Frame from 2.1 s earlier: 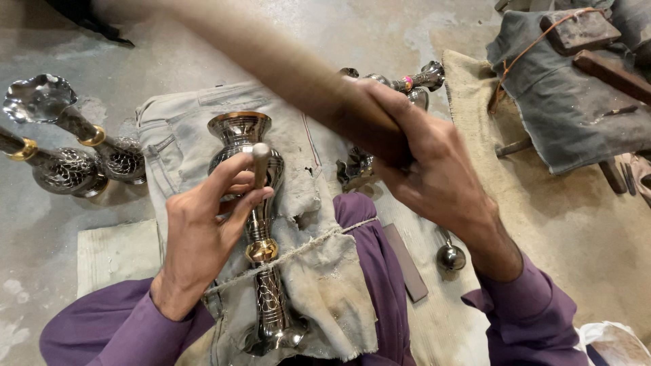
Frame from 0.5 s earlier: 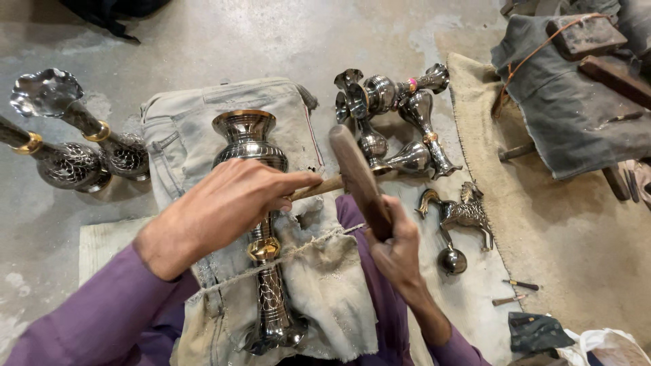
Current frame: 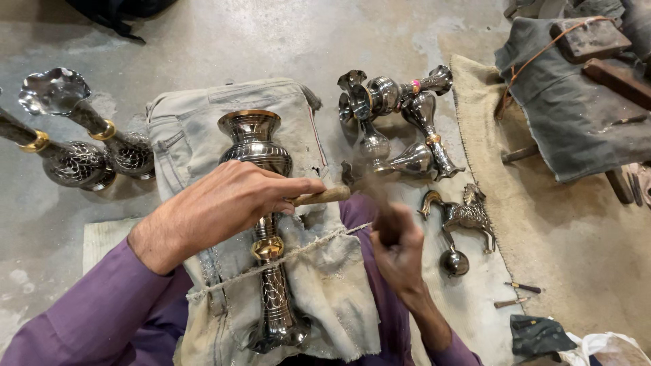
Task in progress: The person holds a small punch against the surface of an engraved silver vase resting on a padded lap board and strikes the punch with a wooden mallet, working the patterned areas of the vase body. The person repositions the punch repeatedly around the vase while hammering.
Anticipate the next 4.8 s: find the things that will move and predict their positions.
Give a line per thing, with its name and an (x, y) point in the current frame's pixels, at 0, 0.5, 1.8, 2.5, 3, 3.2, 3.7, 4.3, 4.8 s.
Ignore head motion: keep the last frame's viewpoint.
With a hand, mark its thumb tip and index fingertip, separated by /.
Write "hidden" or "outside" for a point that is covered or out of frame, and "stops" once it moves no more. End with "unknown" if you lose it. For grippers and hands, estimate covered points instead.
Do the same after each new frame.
wooden mallet stick: (378, 198) (361, 204) (366, 204) (296, 343) (390, 225) (459, 217) (421, 170) (395, 144) (343, 99)
small wooden-handled punch: (317, 197) (310, 200) (317, 190) (228, 254) (220, 194) (258, 162) (314, 181) (314, 176) (290, 167)
left hand: (287, 206)/(325, 184) (285, 210)/(321, 192) (282, 192)/(318, 182) (253, 268)/(226, 241) (238, 220)/(223, 184) (263, 191)/(255, 146) (287, 191)/(318, 172) (288, 195)/(310, 172) (279, 189)/(283, 152)
right hand: (374, 229)/(384, 209) (371, 230)/(382, 211) (371, 227)/(380, 213) (313, 340)/(303, 315) (353, 276)/(361, 262) (352, 243)/(370, 234) (375, 212)/(389, 185) (389, 196)/(409, 179) (392, 170)/(414, 128)

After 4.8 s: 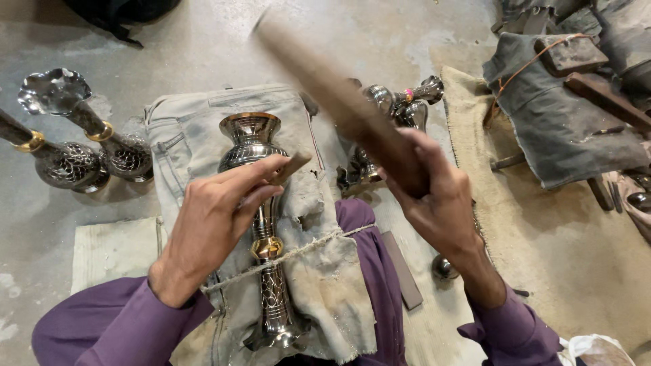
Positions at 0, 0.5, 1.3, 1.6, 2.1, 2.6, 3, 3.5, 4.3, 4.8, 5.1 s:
wooden mallet stick: (341, 105) (267, 121) (207, 117) (214, 153) (328, 89) (396, 100) (351, 132) (392, 169) (334, 174) (352, 166) (371, 145)
small wooden-handled punch: (288, 170) (253, 168) (231, 186) (240, 187) (279, 170) (291, 166) (302, 170) (305, 182) (318, 183) (317, 181) (305, 171)
left hand: (277, 191)/(281, 155) (258, 186)/(246, 156) (259, 192)/(230, 175) (259, 190)/(236, 176) (270, 190)/(271, 154) (279, 187)/(286, 151) (287, 194)/(300, 155) (279, 207)/(305, 171) (288, 190)/(319, 176) (283, 190)/(318, 171) (280, 193)/(300, 165)
right hand: (387, 174)/(408, 134) (381, 147)/(351, 98) (356, 160)/(328, 89) (349, 167)/(323, 117) (373, 174)/(375, 121) (377, 180)/(385, 141) (379, 193)/(386, 164) (375, 209)/(386, 189) (365, 225)/(366, 182) (377, 217)/(386, 181) (392, 203)/(411, 166)

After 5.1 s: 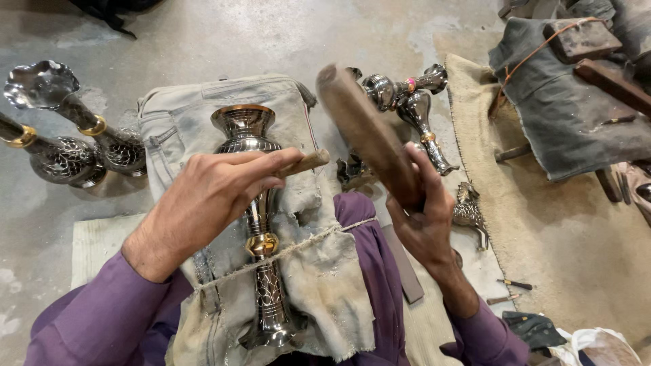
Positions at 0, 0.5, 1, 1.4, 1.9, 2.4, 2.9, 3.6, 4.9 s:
wooden mallet stick: (371, 137) (348, 125) (247, 82) (262, 127) (253, 152) (247, 132) (360, 106) (432, 93) (369, 170)
small wooden-handled punch: (302, 165) (287, 161) (246, 163) (236, 165) (232, 184) (259, 167) (290, 161) (303, 160) (316, 176)
left hand: (277, 187)/(298, 159) (274, 181)/(280, 146) (256, 177)/(240, 144) (254, 176)/(227, 148) (254, 183)/(224, 174) (264, 177)/(253, 154) (278, 183)/(287, 145) (288, 183)/(298, 144) (284, 180)/(320, 164)
right hand: (393, 196)/(412, 158) (398, 185)/(397, 132) (389, 131)/(356, 91) (377, 138)/(344, 90) (369, 133)/(324, 100) (374, 146)/(348, 100) (396, 171)/(395, 114) (386, 181)/(402, 132) (390, 210)/(399, 189)

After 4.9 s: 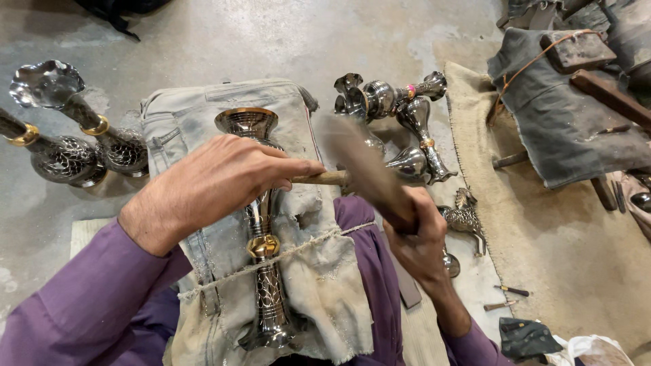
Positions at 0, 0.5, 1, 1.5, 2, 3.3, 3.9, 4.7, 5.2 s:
wooden mallet stick: (369, 175) (390, 143) (464, 65) (280, 90) (233, 131) (199, 111) (283, 121) (373, 102) (351, 126)
small wooden-handled punch: (317, 179) (313, 166) (270, 151) (259, 155) (234, 167) (245, 163) (276, 160) (289, 160) (275, 138)
left hand: (286, 182)/(321, 168) (279, 185)/(307, 160) (263, 171)/(263, 134) (258, 172)/(251, 134) (255, 177)/(228, 153) (260, 174)/(237, 150) (272, 177)/(267, 145) (280, 180)/(282, 141) (265, 164)/(271, 122)
right hand: (389, 214)/(398, 193) (394, 201)/(403, 175) (417, 153)/(459, 93) (388, 150)/(368, 96) (366, 149)/(330, 99) (355, 145)/(328, 89) (388, 132)/(367, 98) (408, 165)/(414, 110) (378, 184)/(383, 132)

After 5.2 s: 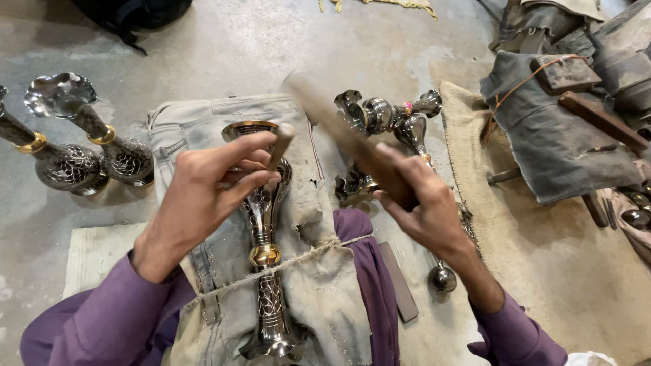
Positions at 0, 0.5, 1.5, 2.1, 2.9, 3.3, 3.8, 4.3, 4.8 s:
wooden mallet stick: (351, 140) (422, 129) (313, 109) (193, 107) (238, 109) (197, 129) (201, 108) (224, 88) (263, 88)
small wooden-handled punch: (279, 150) (310, 171) (270, 155) (229, 170) (226, 173) (223, 174) (237, 166) (246, 165) (255, 164)
left hand: (268, 175)/(275, 135) (282, 193)/(310, 166) (269, 176)/(270, 138) (253, 184)/(225, 159) (255, 181)/(215, 158) (256, 182)/(220, 166) (260, 178)/(228, 152) (263, 179)/(237, 150) (265, 180)/(245, 150)
right hand: (376, 197)/(382, 146) (396, 184)/(414, 154) (406, 134)/(391, 89) (345, 118)/(293, 83) (369, 136)/(333, 71) (350, 117)/(294, 73) (342, 117)/(309, 65) (363, 120)/(338, 75) (385, 133)/(372, 92)

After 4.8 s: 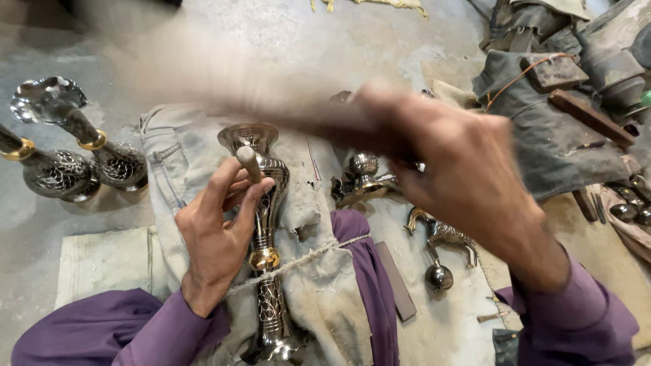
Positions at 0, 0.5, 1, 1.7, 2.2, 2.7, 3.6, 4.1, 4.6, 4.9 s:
wooden mallet stick: (259, 91) (320, 149) (431, 213) (362, 195) (363, 170) (357, 170) (408, 254) (338, 206) (398, 201) (450, 223)
small wooden-handled punch: (251, 168) (271, 167) (299, 162) (317, 192) (308, 176) (301, 175) (313, 204) (312, 182) (313, 192) (314, 200)
left hand: (261, 183)/(241, 153) (269, 188)/(262, 156) (277, 189)/(302, 154) (283, 190)/(322, 182) (281, 191)/(310, 171) (281, 194)/(304, 166) (264, 191)/(312, 187) (283, 199)/(312, 176) (277, 190)/(324, 176) (271, 193)/(323, 184)
right hand: (382, 134)/(369, 95) (414, 167)/(390, 130) (329, 268)/(335, 252) (362, 238)/(375, 232) (379, 226)/(395, 215) (389, 222)/(407, 199) (378, 243)/(388, 233) (360, 243)/(370, 217) (381, 237)/(397, 223) (377, 233)/(393, 224)

